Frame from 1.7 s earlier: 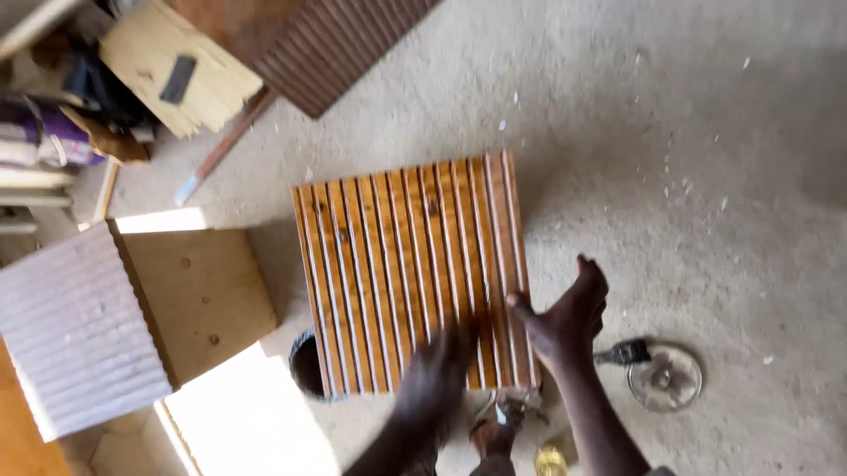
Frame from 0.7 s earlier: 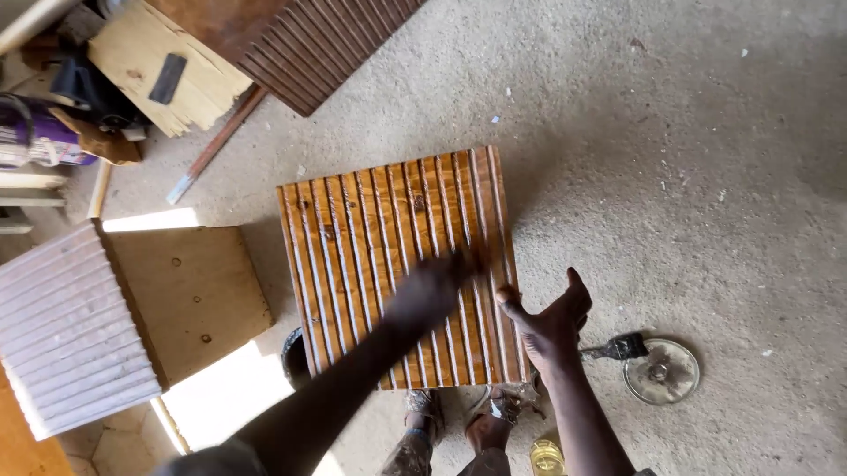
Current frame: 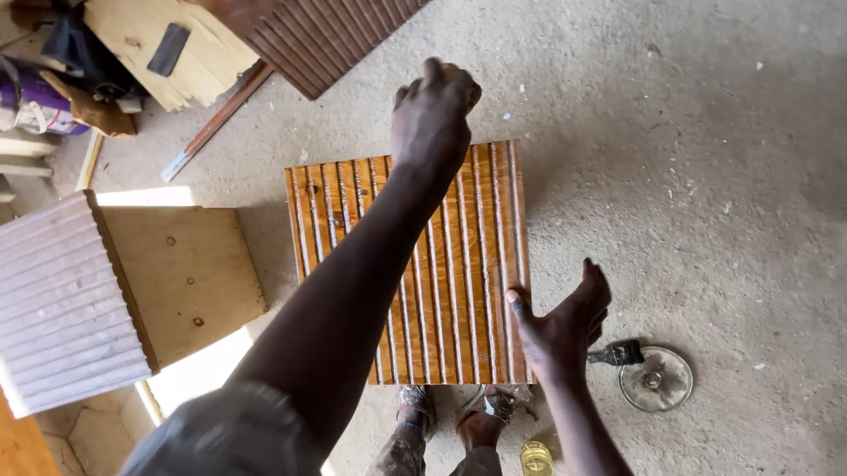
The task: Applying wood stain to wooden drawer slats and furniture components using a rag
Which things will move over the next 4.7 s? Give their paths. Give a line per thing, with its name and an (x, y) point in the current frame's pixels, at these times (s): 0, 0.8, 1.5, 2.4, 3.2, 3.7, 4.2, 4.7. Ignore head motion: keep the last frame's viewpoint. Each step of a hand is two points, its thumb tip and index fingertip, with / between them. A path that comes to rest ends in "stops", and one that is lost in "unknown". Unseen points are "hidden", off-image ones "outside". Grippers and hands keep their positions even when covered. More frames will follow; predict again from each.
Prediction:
small stain-soaked rag: (455, 77) (294, 338) (292, 377) (502, 147) (525, 353) (526, 361) (522, 377) (508, 375)
left hand: (450, 111)/(460, 107) (294, 344)/(300, 340) (290, 358)/(285, 371) (490, 157)/(510, 156) (513, 372)/(533, 366) (524, 400)/(532, 394) (513, 397)/(533, 373) (501, 386)/(517, 377)
right hand: (514, 284)/(586, 258) (357, 381)/(364, 370) (438, 376)/(433, 365) (535, 379)/(531, 370) (531, 387)/(528, 376) (573, 400)/(536, 370) (571, 405)/(525, 373) (570, 406)/(534, 376)

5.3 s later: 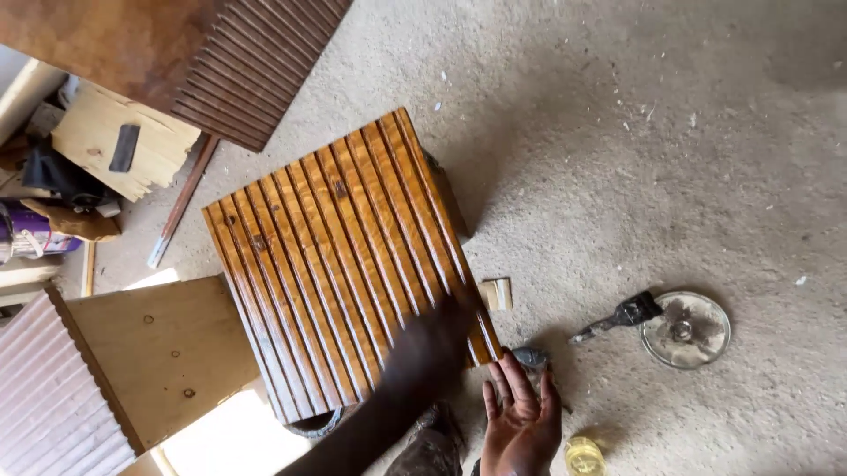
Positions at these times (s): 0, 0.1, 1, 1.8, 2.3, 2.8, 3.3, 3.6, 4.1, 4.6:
small stain-soaked rag: (463, 301) (479, 335) (396, 57) (398, 93) (430, 108) (408, 113) (493, 330) (494, 340) (497, 361) (531, 395)
left hand: (447, 304)/(459, 285) (476, 355)/(488, 342) (423, 112)/(420, 95) (433, 141)/(408, 126) (418, 116)/(422, 106) (442, 144)/(421, 128) (512, 321)/(497, 320) (462, 228)/(447, 216) (510, 378)/(511, 382) (499, 386)/(541, 389)
right hand: (555, 381)/(519, 353) (554, 380)/(518, 354) (497, 376)/(502, 358) (504, 373)/(500, 355) (492, 373)/(504, 360) (496, 384)/(509, 359) (509, 391)/(513, 359) (542, 400)/(501, 357) (536, 409)/(515, 382) (350, 464)/(332, 442)

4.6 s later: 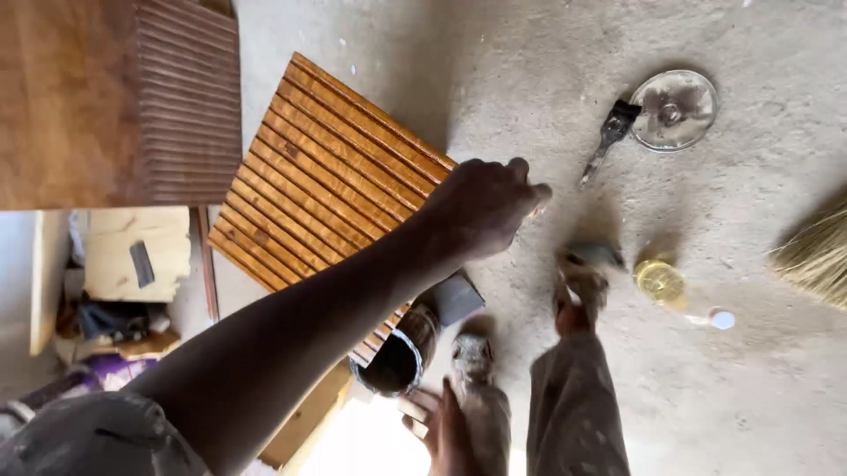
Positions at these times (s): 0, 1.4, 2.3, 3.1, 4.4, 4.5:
small stain-soaked rag: (536, 204) (371, 368) hidden hidden (242, 273) (267, 322)
left hand: (505, 212)/(543, 195) (383, 369)/(365, 388) (381, 428)/(380, 398) (407, 380)/(420, 380) (227, 278)/(247, 256) (261, 324)/(273, 315)
right hand: (448, 379)/(426, 375) (472, 414)/(439, 397) (455, 386)/(441, 383) (471, 349)/(460, 339) (472, 329)/(457, 327) (462, 331)/(458, 326)

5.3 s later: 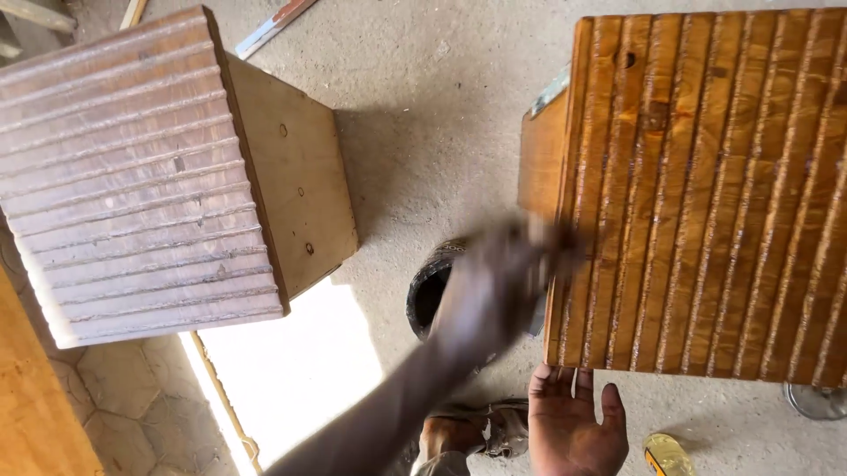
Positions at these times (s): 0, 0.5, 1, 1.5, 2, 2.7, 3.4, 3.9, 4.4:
small stain-soaked rag: (556, 245) (576, 14) (591, 240) (500, 319) (454, 359) (679, 292) (647, 71) (671, 153) (662, 367)
left hand: (535, 251)/(566, 234) (549, 26)/(581, 23) (551, 266)/(615, 246) (464, 295)/(466, 299) (463, 335)/(448, 347) (609, 301)/(695, 313) (602, 87)/(636, 96) (615, 224)/(670, 207) (625, 371)/(653, 369)
right hand: (609, 388)/(590, 369) (615, 401)/(595, 371) (623, 405)/(596, 371) (541, 360)/(522, 342) (576, 419)/(555, 395) (545, 400)/(533, 369) (582, 416)/(558, 370) (584, 410)/(562, 371) (591, 407)/(563, 369)

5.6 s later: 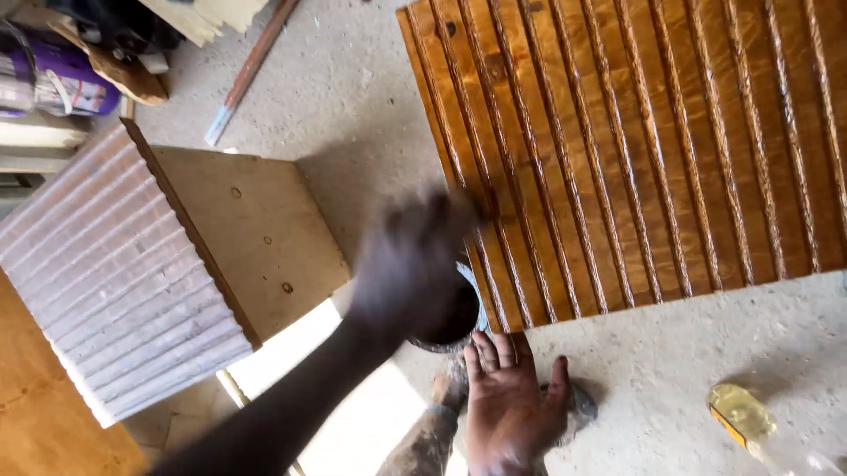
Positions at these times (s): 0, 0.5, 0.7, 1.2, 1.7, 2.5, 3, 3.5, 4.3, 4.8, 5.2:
small stain-soaked rag: (466, 209) (515, 260) (448, 3) (551, 196) (373, 241) (440, 358) (558, 146) (571, 44) (598, 89) outside (635, 102)
left hand: (430, 229)/(463, 205) (467, 286)/(516, 264) (437, 13)/(453, 14) (503, 221)/(541, 204) (393, 234)/(368, 219) (442, 328)/(442, 332) (577, 122)/(567, 126) (542, 65)/(587, 50) (551, 122)/(601, 92) outside (630, 108)/(641, 129)
right hand: (569, 372)/(516, 341) (560, 362)/(521, 340) (560, 364)/(523, 349) (548, 352)/(518, 351) (517, 366)/(505, 359) (517, 370)/(512, 359) (603, 382)/(580, 357) (632, 350)/(592, 319) (653, 349)/(596, 322) stops

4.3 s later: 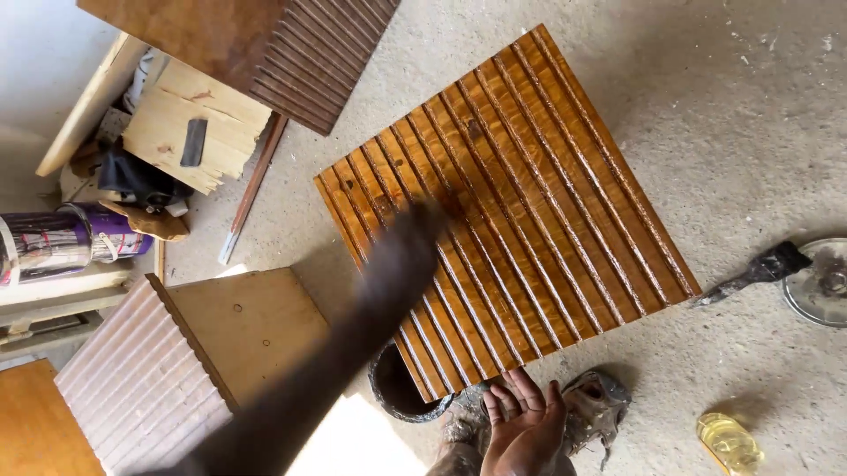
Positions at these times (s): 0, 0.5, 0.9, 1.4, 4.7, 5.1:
small stain-soaked rag: (443, 212) (414, 136) (466, 218) (550, 306) (503, 229) (587, 170)
left hand: (417, 240)/(445, 213) (412, 158)/(420, 157) (461, 225)/(479, 233) (526, 330)/(550, 318) (501, 225)/(513, 211) (567, 174)/(595, 150)
right hand: (558, 394)/(515, 376) (560, 392)/(520, 378) (563, 394)/(517, 379) (551, 397)/(538, 383) (646, 356)/(649, 342) (710, 330)/(665, 313)

